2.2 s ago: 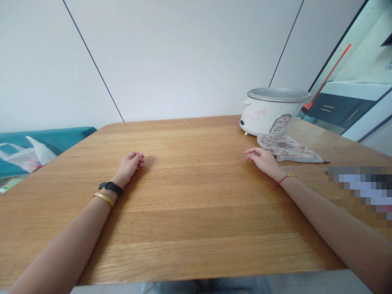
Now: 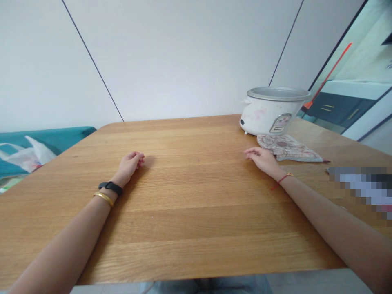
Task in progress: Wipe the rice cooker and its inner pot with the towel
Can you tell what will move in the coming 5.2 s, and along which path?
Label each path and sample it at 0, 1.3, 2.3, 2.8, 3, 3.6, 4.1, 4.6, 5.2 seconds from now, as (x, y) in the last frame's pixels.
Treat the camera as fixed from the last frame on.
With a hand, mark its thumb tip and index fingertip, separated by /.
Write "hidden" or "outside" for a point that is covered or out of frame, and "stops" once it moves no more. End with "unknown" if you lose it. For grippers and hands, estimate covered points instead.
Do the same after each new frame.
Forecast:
white rice cooker with inner pot: (273, 112) (273, 112) (273, 112) (273, 112) (273, 112) (273, 112) (273, 112) (273, 112) (255, 114)

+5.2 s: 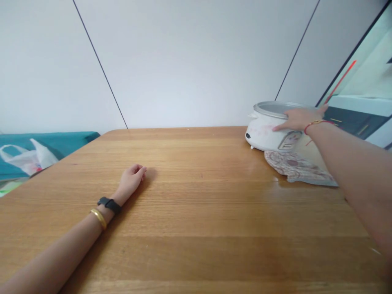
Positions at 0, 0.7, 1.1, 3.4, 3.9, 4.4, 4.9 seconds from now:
white rice cooker with inner pot: (264, 130) (243, 132) (176, 136) (135, 132) stops
patterned towel: (299, 168) (299, 168) (299, 168) (232, 176) (108, 180) (116, 175) (119, 172)
left hand: (147, 167)/(144, 174) (147, 167)/(145, 174) (146, 168)/(144, 173) (182, 182)/(180, 167) (152, 172)/(145, 162) (157, 177)/(155, 169) (153, 178)/(145, 168)

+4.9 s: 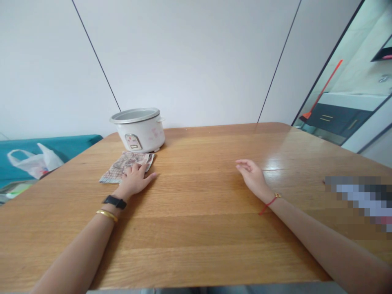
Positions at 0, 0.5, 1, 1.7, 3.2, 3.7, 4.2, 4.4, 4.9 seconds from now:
left hand: (155, 172)/(148, 164) (168, 177)/(167, 171) (170, 180)/(169, 173) stops
right hand: (236, 164)/(236, 163) (245, 160)/(244, 161) (241, 163)/(240, 164) (240, 165)/(239, 164) (239, 166)/(237, 165) stops

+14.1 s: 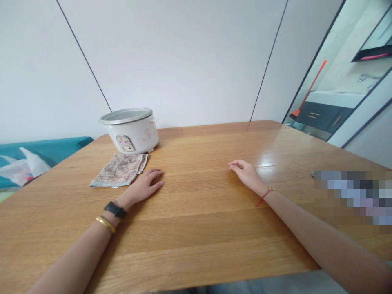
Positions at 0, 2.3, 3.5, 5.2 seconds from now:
white rice cooker with inner pot: (130, 131) (143, 125) (199, 125) (196, 123)
left hand: (164, 182)/(164, 173) (97, 112)/(113, 116) (163, 116)/(169, 116) (183, 112)/(179, 111)
right hand: (231, 167)/(228, 166) (161, 107)/(156, 113) (221, 114)/(216, 116) (209, 110)/(210, 110)

